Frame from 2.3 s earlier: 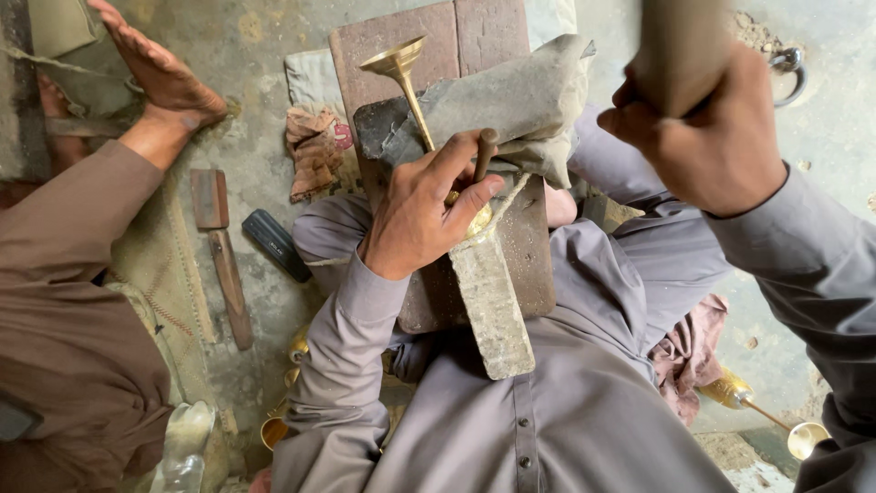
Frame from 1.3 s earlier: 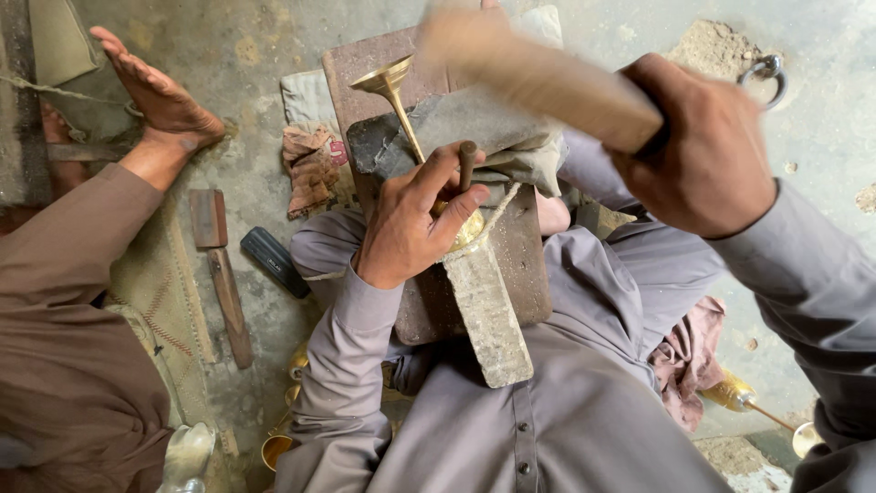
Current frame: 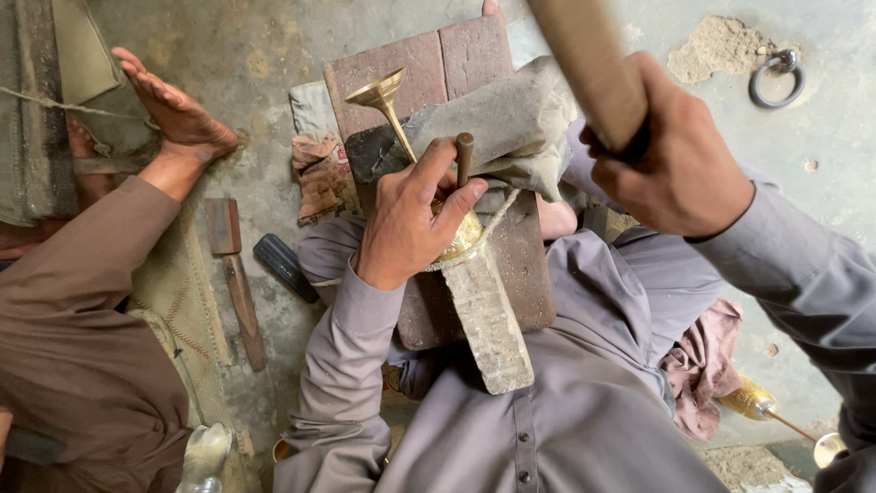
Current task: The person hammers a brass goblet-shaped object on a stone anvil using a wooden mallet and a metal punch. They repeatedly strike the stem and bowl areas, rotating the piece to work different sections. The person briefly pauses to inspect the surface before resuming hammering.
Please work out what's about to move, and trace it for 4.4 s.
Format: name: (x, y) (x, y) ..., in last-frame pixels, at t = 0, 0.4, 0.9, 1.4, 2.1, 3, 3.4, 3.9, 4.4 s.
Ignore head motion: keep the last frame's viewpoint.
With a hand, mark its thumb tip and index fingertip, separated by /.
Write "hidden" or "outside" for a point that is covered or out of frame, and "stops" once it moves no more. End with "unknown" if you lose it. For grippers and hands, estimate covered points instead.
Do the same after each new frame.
wooden mallet stick: (597, 71) (604, 69) (560, 85) (581, 76) (567, 61) (534, 102) (610, 54) (580, 50) (524, 116)
metal punch: (463, 162) (464, 158) (463, 158) (455, 156) (456, 158) (451, 167) (455, 164) (442, 169) (438, 179)
left hand: (481, 183)/(464, 145) (481, 181)/(466, 140) (481, 183)/(468, 140) (475, 175)/(450, 149) (478, 182)/(458, 147) (474, 184)/(459, 158) (475, 186)/(459, 150) (463, 186)/(446, 157) (458, 184)/(440, 153)
right hand: (601, 144)/(584, 89) (616, 138)/(604, 89) (599, 137)/(593, 98) (595, 140)/(636, 93) (589, 114)/(578, 86) (589, 106)/(585, 90) (580, 123)/(583, 108) (563, 105)/(571, 92) (582, 109)/(570, 79)

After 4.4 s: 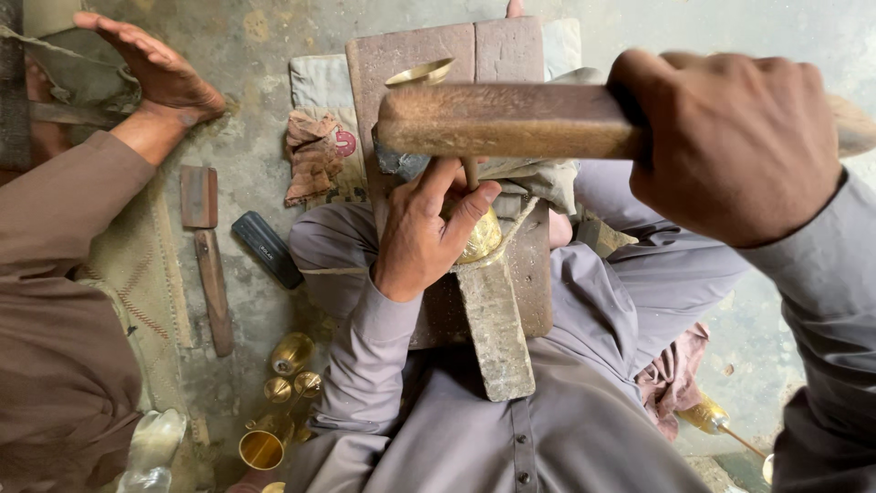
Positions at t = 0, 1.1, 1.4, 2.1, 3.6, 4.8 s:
wooden mallet stick: (575, 120) (760, 150) (707, 268) (663, 236) (613, 111) (503, 110)
metal punch: (471, 174) (356, 218) (314, 303) (355, 292) (458, 210) (467, 201)
left hand: (492, 183)/(476, 147) (384, 225)/(367, 206) (331, 294)/(310, 283) (376, 292)/(361, 280) (486, 217)/(470, 188) (490, 213)/(476, 185)
right hand: (637, 122)/(632, 90) (692, 223)/(728, 206) (651, 284)/(661, 288) (622, 271)/(632, 270) (617, 218)/(647, 129) (602, 169)/(610, 127)

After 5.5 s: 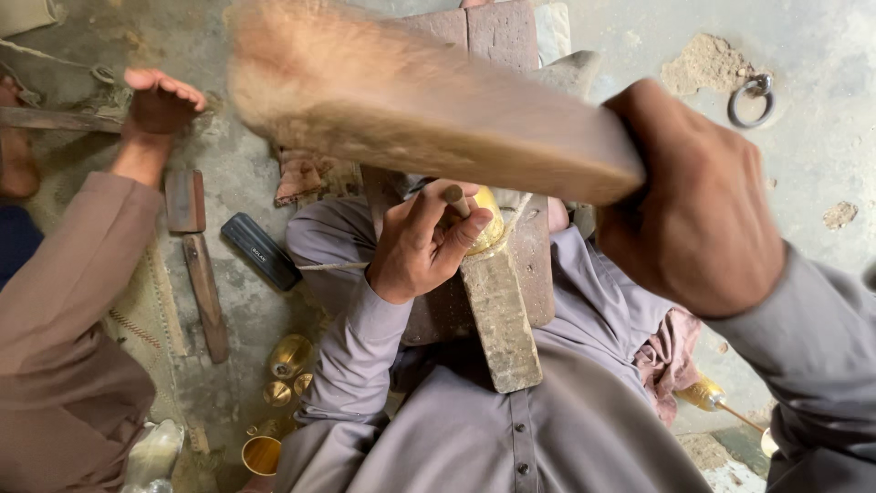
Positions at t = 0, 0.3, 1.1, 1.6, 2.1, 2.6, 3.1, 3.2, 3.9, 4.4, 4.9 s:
wooden mallet stick: (479, 126) (516, 168) (559, 174) (627, 135) (613, 47) (619, 34) (629, 90) (603, 14) (607, 34) (604, 94) (598, 13)
metal punch: (458, 203) hidden hidden (458, 176) (460, 156) (462, 160) (462, 164) (459, 158) (455, 165) stops
left hand: (485, 214)/(468, 183) (483, 220)/(472, 196) (485, 226)/(478, 205) (480, 200)/(463, 161) (480, 178)/(466, 149) (483, 184)/(471, 144) (479, 185)/(469, 137) (482, 184)/(470, 139) (479, 186)/(466, 137) (479, 190)/(469, 132) (476, 194)/(473, 148)
right hand: (600, 175)/(607, 139) (608, 160)/(632, 140) (660, 189)/(652, 161) (685, 181)/(667, 106) (698, 99)/(651, 25) (704, 63)/(652, 22) (691, 69)/(667, 59) (691, 81)/(664, 36) (692, 75)/(642, 59) (694, 63)/(645, 64) (639, 86)/(618, 30)

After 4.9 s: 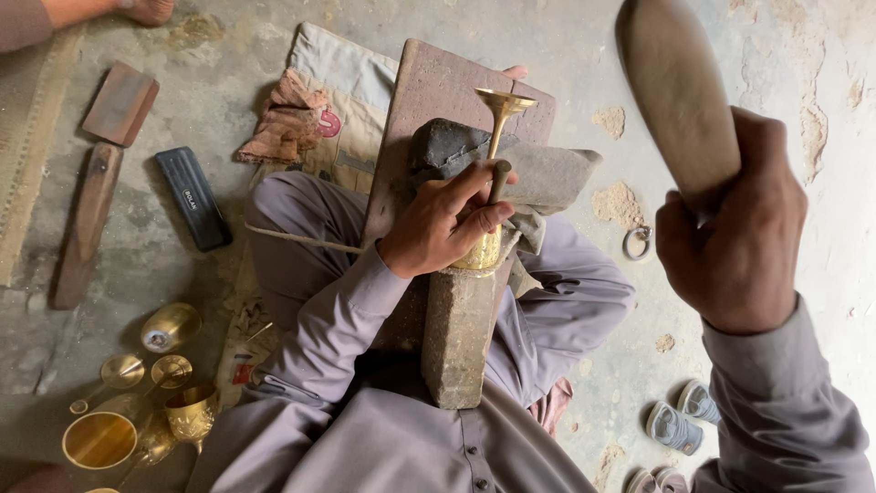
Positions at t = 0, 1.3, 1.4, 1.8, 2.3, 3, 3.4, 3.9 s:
wooden mallet stick: (687, 116) (662, 124) (628, 169) (681, 140) (744, 125) (633, 166) (628, 177) (638, 190)
metal punch: (497, 185) (494, 192) (491, 200) (498, 196) (498, 199) (498, 207) (497, 205) (500, 213)
left hand: (507, 211)/(511, 173) (506, 215)/(505, 181) (509, 217)/(493, 203) (510, 218)/(508, 182) (512, 219)/(512, 190) (511, 223)/(511, 197) (512, 225)/(510, 196) (514, 228)/(505, 211)
right hand: (686, 174)/(702, 132) (678, 183)/(679, 123) (689, 181)/(658, 145) (676, 175)/(685, 119) (656, 183)/(671, 158) (674, 178)/(654, 143) (667, 195)/(657, 168) (655, 189)/(663, 186)

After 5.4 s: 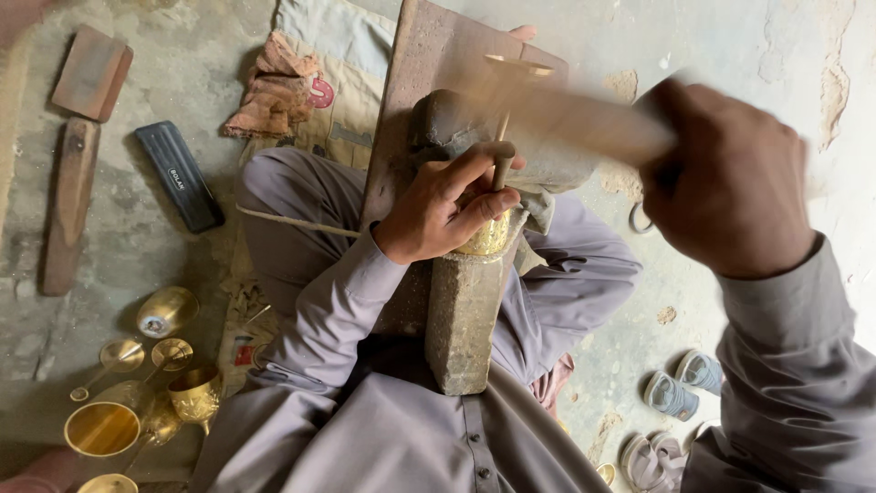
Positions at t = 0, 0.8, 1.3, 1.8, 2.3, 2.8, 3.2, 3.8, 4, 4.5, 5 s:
wooden mallet stick: (602, 126) (600, 150) (674, 234) (511, 338) stops
metal punch: (501, 170) (503, 181) (400, 185) (447, 189) (449, 213) (429, 246) (524, 339) (576, 247) (559, 230) stops
long-stemmed brass goblet: (489, 236) (489, 236) (489, 236) (512, 199) (506, 202) (503, 201) (486, 195) stops
left hand: (513, 199)/(517, 155) (518, 207)/(523, 168) (419, 189)/(406, 169) (463, 208)/(451, 169) (494, 239)/(451, 207) (454, 238)/(446, 225) (494, 335)/(504, 322) (417, 298)/(398, 279) (399, 290)/(392, 276) (394, 287)/(389, 272) (390, 286)/(388, 270)
right hand: (665, 148)/(660, 132) (663, 149)/(663, 149) (632, 283)/(657, 273) (582, 328)/(591, 312) (497, 222)/(502, 198) (518, 225)/(492, 198) (543, 346)/(502, 300) (550, 245)/(537, 229) (530, 231)/(522, 214) (528, 221)/(528, 210) (528, 221)/(534, 215)

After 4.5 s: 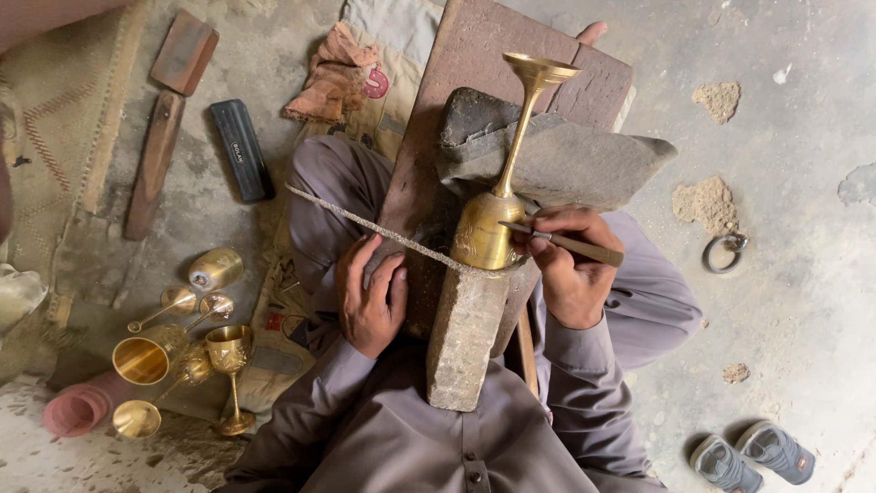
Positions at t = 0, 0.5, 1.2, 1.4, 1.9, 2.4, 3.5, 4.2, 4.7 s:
metal punch: (568, 244) (568, 242) (564, 259) (563, 267) (593, 233) (581, 218) (581, 243) (542, 273) (510, 261)
right hand: (537, 228)/(540, 216) (540, 229)/(547, 223) (536, 250)/(542, 248) (535, 257)/(540, 254) (539, 219)/(552, 211) (534, 225)/(538, 214) (532, 233)/(541, 232) (515, 224)/(528, 231) (474, 190)/(492, 196)

